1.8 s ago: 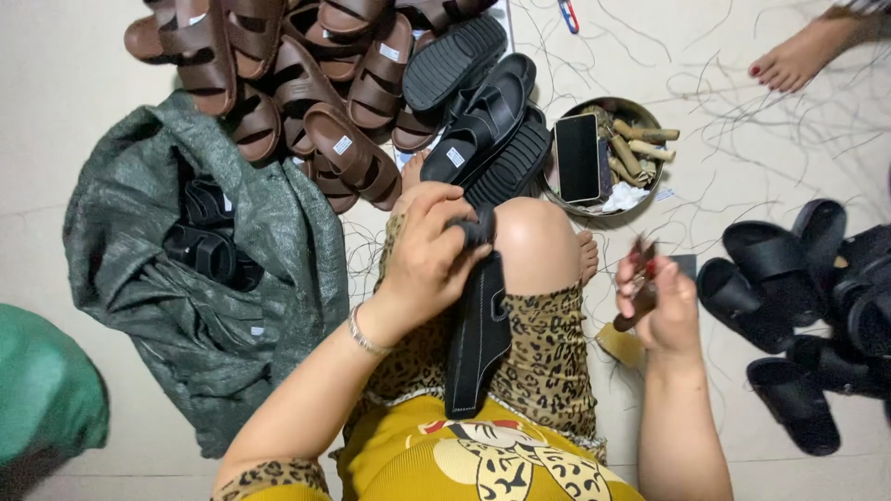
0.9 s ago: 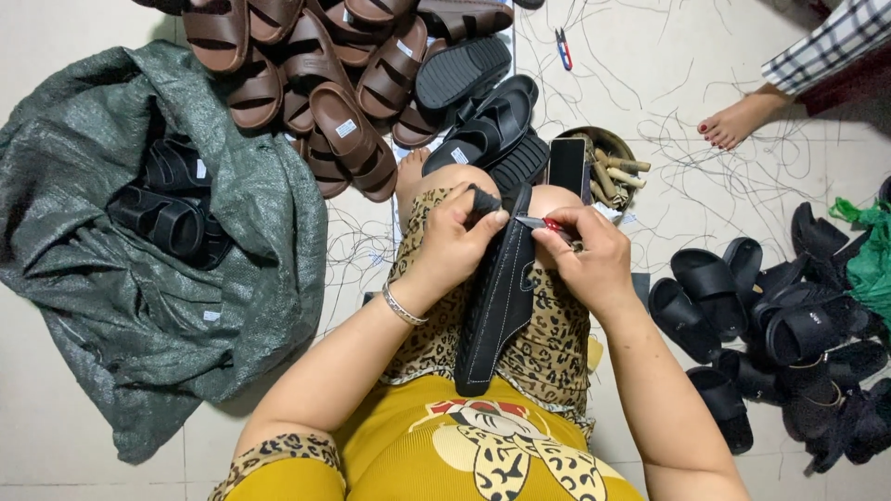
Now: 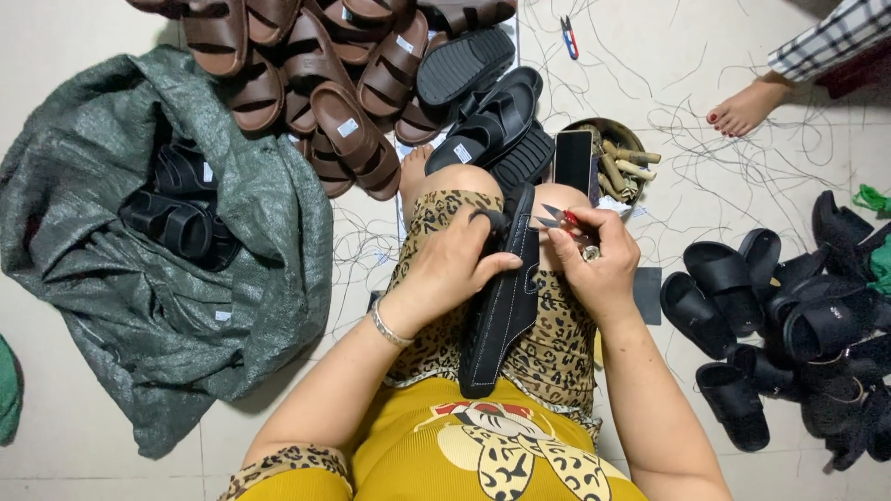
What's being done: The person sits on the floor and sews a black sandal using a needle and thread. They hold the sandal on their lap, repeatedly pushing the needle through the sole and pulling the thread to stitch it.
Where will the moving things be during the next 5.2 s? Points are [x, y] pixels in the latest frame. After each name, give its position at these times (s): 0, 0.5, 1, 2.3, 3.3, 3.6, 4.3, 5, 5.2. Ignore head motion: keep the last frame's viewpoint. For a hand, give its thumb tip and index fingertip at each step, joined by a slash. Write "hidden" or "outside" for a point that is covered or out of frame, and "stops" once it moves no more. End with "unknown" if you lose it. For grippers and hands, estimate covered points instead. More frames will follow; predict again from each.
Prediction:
black sandal with white stitching: [501, 295] [501, 307] [521, 273] [301, 53] stops
black sandal with ridged sole: [465, 65] [465, 65] [465, 65] [473, 67] [491, 270] [581, 243] [527, 248] [526, 247] [524, 241]
red thread snips: [560, 218] [552, 219] [591, 190] [613, 281] hidden hidden [603, 259] stops
left hand: [518, 261]/[487, 236] [486, 223]/[481, 226] [536, 383]/[487, 343] [437, 104]/[413, 119] [339, 225]/[368, 211] [386, 234]/[399, 237] [511, 342]/[516, 249] [521, 341]/[525, 259] [526, 335]/[525, 263]
right hand: [554, 228]/[578, 213] [548, 235]/[567, 210] [576, 204]/[590, 186] [613, 268]/[610, 277] [631, 309]/[589, 278] [579, 349]/[605, 328] [574, 360]/[553, 318] [586, 364]/[540, 330] [587, 370]/[546, 326]

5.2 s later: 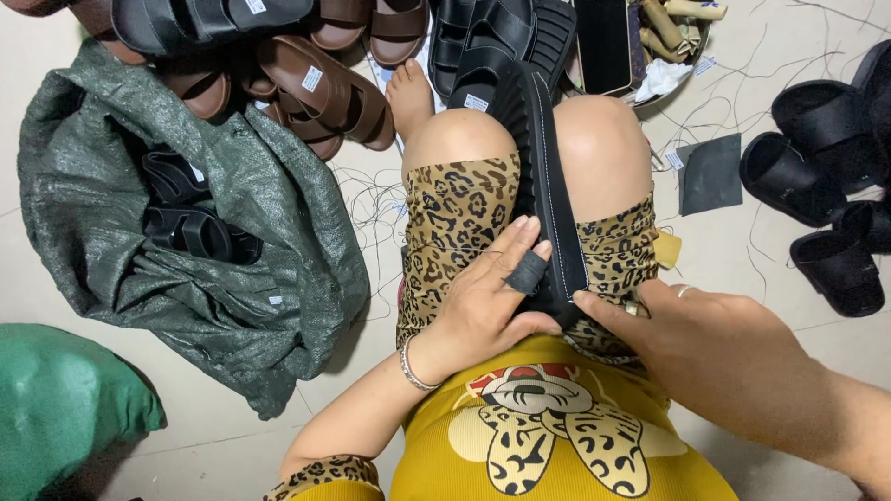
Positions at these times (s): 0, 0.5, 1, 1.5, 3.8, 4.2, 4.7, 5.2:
wooden-handled stitching awl: [624, 305] [591, 307] [631, 340] [589, 294] hidden [619, 282] [612, 283] [626, 288]
sewing thread: hidden hidden [721, 368] [492, 301] [369, 245] [546, 298] stops
left hand: [564, 327]/[545, 245] [532, 346]/[500, 332] [543, 387]/[532, 383] [467, 291]/[462, 285] [242, 225]/[236, 241] [529, 313]/[508, 215] [541, 321]/[523, 213] [546, 316]/[518, 219]
right hand: [647, 340]/[588, 300] [577, 323]/[580, 290] [874, 353]/[805, 324] [573, 307]/[576, 275] outside [626, 308]/[589, 276] [619, 305]/[565, 287] [581, 306]/[566, 289]

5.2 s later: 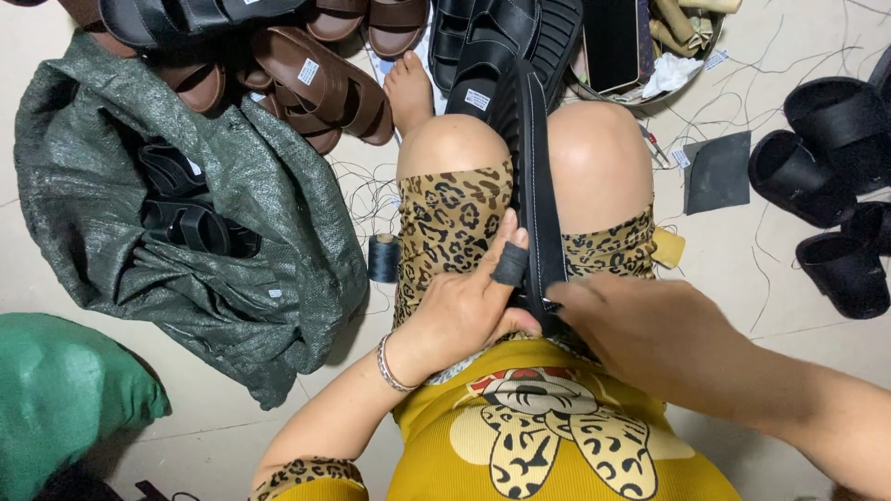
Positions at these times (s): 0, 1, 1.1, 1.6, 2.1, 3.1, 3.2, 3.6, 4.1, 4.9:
black sandal with ridged sole: [536, 195] [539, 217] [539, 217] [539, 217] [539, 217] [539, 217] [538, 213] [535, 199] [537, 211] [537, 211]
wooden-handled stitching awl: [627, 306] [657, 319] [666, 347] [646, 329] [630, 315] [608, 293] [608, 291] [606, 298] [583, 295] [672, 322]
sewing thread: [537, 315] [526, 307] [537, 315] [529, 294] [553, 318] [539, 310] [539, 310] [532, 302] [524, 292] [545, 301]
left hand: [544, 331]/[517, 235] [488, 307]/[479, 283] [496, 313]/[482, 292] [409, 286]/[413, 293] [534, 403]/[536, 383] [496, 319]/[476, 237] [530, 344]/[509, 235] [544, 330]/[520, 237] [482, 330]/[476, 338] [452, 284]/[448, 246]
right hand: [580, 321]/[565, 304] [648, 334]/[632, 332] [626, 367]/[640, 381] [707, 250]/[710, 251] [605, 326]/[591, 275] [612, 323]/[567, 289] [611, 324]/[563, 292] [609, 337]/[565, 290] [571, 307]/[560, 281] [627, 373]/[614, 299]

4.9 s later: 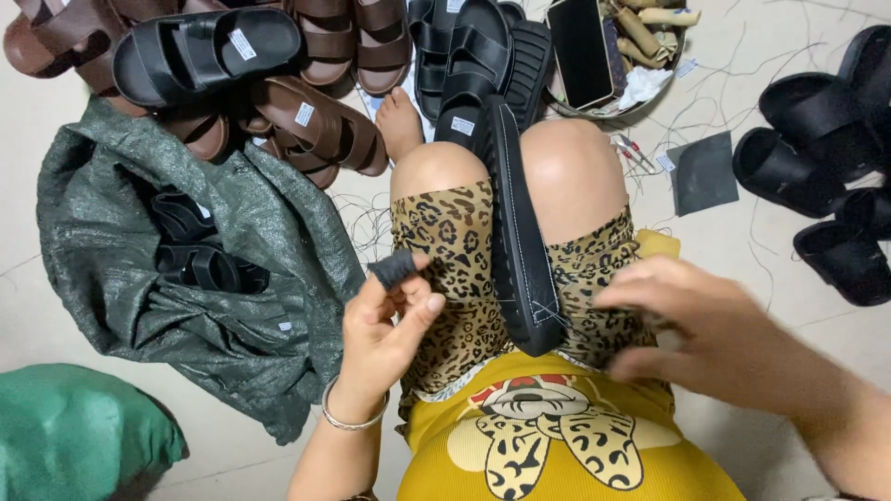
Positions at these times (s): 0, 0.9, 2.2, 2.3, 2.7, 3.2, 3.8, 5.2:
wooden-handled stitching awl: [651, 320] hidden [590, 289] [600, 292] [555, 292] [561, 294] [555, 297] [630, 394]
sewing thread: [526, 308] [528, 302] [530, 308] [530, 308] [507, 296] [507, 304] [513, 315] [518, 331]
left hand: [438, 298]/[431, 263] [397, 301]/[409, 312] [524, 341]/[505, 241] [531, 337]/[507, 243] [511, 311]/[481, 289] [488, 302]/[487, 304] [483, 334]/[460, 346] [459, 328]/[433, 336]
right hand: [614, 372]/[596, 302] [879, 149]/[874, 86] [600, 315]/[547, 295] [610, 325]/[552, 290] [546, 305]/[536, 281] [551, 309]/[546, 282] [555, 316]/[554, 297] [599, 401]/[589, 400]

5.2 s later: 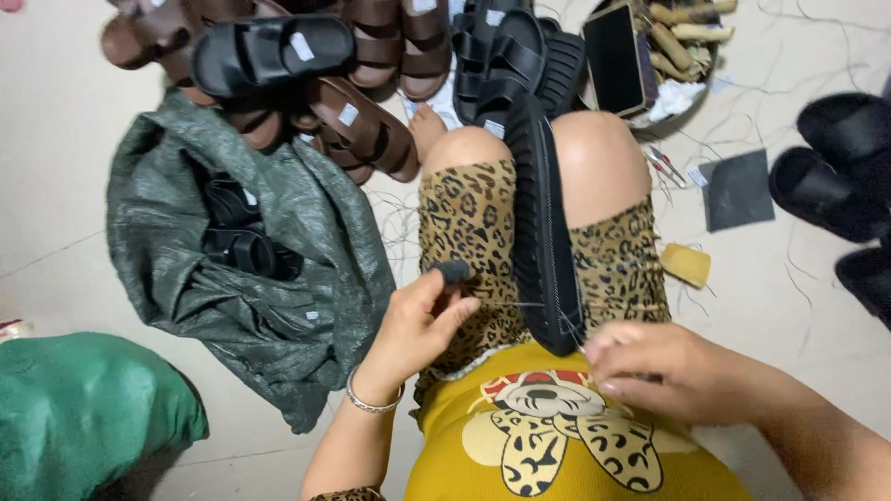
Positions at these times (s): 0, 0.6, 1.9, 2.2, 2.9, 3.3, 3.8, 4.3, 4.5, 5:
wooden-handled stitching awl: [638, 376] hidden [616, 307] [614, 309] [572, 303] [663, 312] [681, 291] [720, 306] [678, 341] hidden
sewing thread: [529, 305] [527, 311] [531, 304] [532, 304] [534, 304] [535, 304] [527, 296] [552, 292] [547, 291] [562, 280]
left hand: [473, 303]/[448, 310] [359, 271]/[350, 285] [535, 334]/[512, 238] [548, 338]/[525, 237] [520, 309]/[511, 310] [489, 292]/[491, 258] [455, 299]/[433, 306] [488, 301]/[467, 302] [494, 306]/[471, 306] [490, 309]/[471, 306]

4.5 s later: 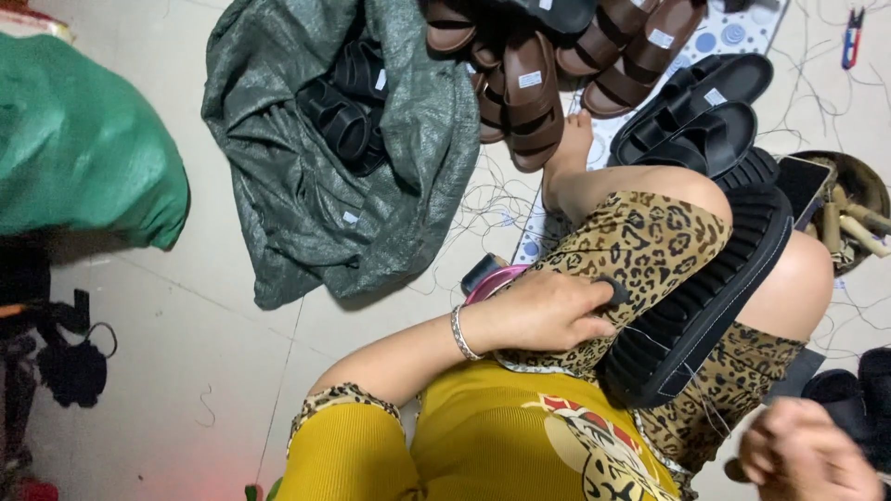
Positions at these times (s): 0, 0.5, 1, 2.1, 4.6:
wooden-handled stitching awl: [745, 468] hidden hidden [850, 435] [781, 442]
left hand: [613, 334]/[586, 319] [602, 333]/[580, 317] [465, 198]/[466, 199] [561, 335]/[536, 349] [582, 269]/[587, 241]
right hand: [794, 447]/[779, 436] [716, 467]/[773, 474] [884, 424]/[888, 428] [852, 391]/outside [769, 426]/[760, 399]

